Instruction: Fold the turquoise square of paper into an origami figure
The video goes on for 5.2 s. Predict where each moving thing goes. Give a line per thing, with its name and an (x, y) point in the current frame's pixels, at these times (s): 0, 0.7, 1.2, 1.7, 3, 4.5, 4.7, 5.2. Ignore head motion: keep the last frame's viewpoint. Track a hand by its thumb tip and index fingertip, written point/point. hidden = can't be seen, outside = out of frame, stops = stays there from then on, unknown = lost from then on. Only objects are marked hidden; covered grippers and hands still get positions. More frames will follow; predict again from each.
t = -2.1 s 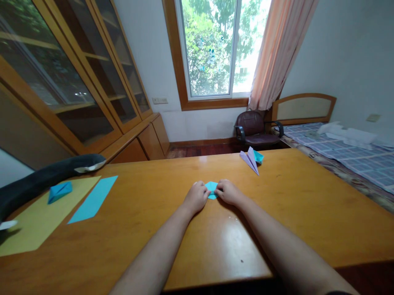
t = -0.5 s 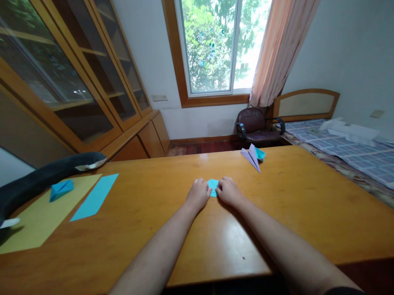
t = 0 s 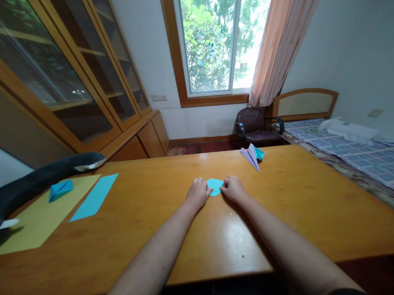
turquoise diamond-shaped folded origami paper: (214, 187) (212, 187) (215, 187) (217, 189) (214, 173) (214, 184) stops
left hand: (212, 189)/(207, 191) (205, 191)/(199, 191) (209, 193)/(213, 179) (213, 195)/(215, 186) (210, 177)/(213, 167) (213, 187)/(208, 191) stops
right hand: (222, 187)/(223, 189) (226, 189)/(227, 193) (227, 190)/(226, 192) (229, 181)/(227, 180) (222, 179)/(218, 180) (219, 186)/(222, 189) stops

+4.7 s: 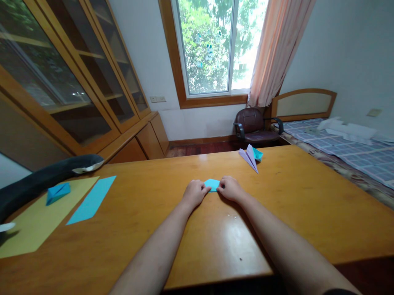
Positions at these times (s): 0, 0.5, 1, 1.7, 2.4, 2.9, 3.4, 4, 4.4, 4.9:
left hand: (210, 187)/(206, 192) (210, 189)/(205, 192) (210, 189)/(204, 191) (210, 189)/(204, 191) (210, 189)/(204, 191) (210, 190)/(205, 193) (205, 191)/(203, 194) (204, 190)/(202, 194) (203, 191)/(201, 193) (210, 193)/(210, 198)
right hand: (218, 188)/(220, 190) (217, 188)/(220, 190) (217, 188)/(221, 190) (217, 194)/(217, 197) (227, 188)/(223, 189) (222, 190)/(221, 192) (222, 190)/(222, 193) (222, 189)/(222, 192) (223, 190)/(222, 191) (217, 191)/(218, 194)

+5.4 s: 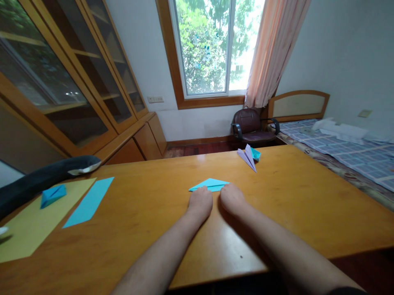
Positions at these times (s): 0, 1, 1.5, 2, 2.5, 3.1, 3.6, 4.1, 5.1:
turquoise diamond-shaped folded origami paper: (210, 184) (209, 184) (210, 193) (211, 188) stops
right hand: (225, 195)/(224, 198) (213, 192)/(213, 195) (215, 189)/(213, 191) (214, 195)/(213, 198) (215, 194)/(214, 197) (212, 195)/(213, 197) (213, 191)/(215, 194) (214, 190)/(215, 192) (214, 197)/(214, 200)

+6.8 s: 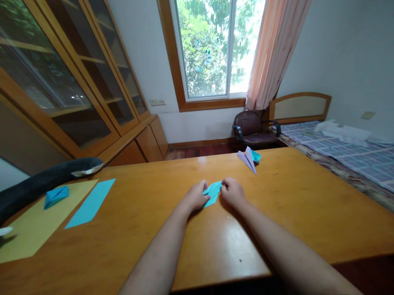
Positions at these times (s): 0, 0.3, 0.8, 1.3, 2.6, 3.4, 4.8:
turquoise diamond-shaped folded origami paper: (212, 193) (209, 183) (216, 180) (212, 183) (213, 194) (214, 190) (214, 190)
left hand: (207, 197)/(207, 191) (209, 185)/(202, 184) (214, 184)/(210, 181) (211, 182)/(210, 177) (211, 195)/(213, 196) (212, 196)/(210, 198) (212, 192)/(208, 194)
right hand: (224, 186)/(222, 187) (218, 183)/(218, 185) (216, 185)/(216, 184) (221, 185)/(215, 184) (215, 195)/(214, 196) (218, 195)/(219, 197) (218, 191)/(220, 193)

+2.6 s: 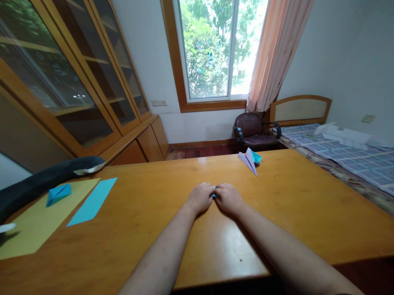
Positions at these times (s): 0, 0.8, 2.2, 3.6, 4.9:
left hand: (212, 195)/(214, 196) (213, 196)/(211, 198) (213, 192)/(209, 194) (213, 193)/(208, 195) (208, 188)/(206, 193)
right hand: (216, 195)/(215, 196) (219, 195)/(219, 198) (219, 191)/(220, 194) (226, 195)/(227, 197) (213, 199)/(211, 199)

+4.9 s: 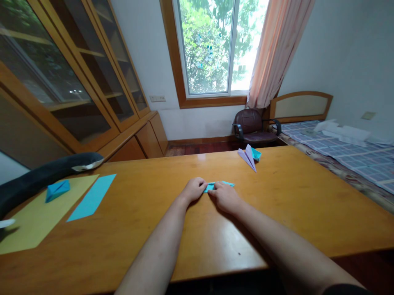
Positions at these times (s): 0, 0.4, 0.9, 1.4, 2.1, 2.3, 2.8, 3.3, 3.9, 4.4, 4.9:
turquoise diamond-shaped folded origami paper: (212, 187) (211, 188) (212, 189) (212, 190) (212, 176) (213, 178) (214, 177) (210, 171) stops
left hand: (207, 184)/(205, 190) (206, 183)/(204, 189) (210, 184)/(209, 188) (210, 187)/(209, 190) (208, 175)/(207, 176) (211, 176)/(208, 176) (213, 177)/(210, 180) (213, 179)/(213, 180) stops
right hand: (212, 195)/(211, 196) (211, 196)/(204, 191) (218, 187)/(220, 190) (215, 193)/(216, 194) (214, 180)/(218, 181) (215, 178)/(217, 180) (219, 177)/(218, 170) (218, 178)/(217, 177) (219, 179)/(219, 179) (218, 177)/(218, 177) (218, 178)/(215, 176)

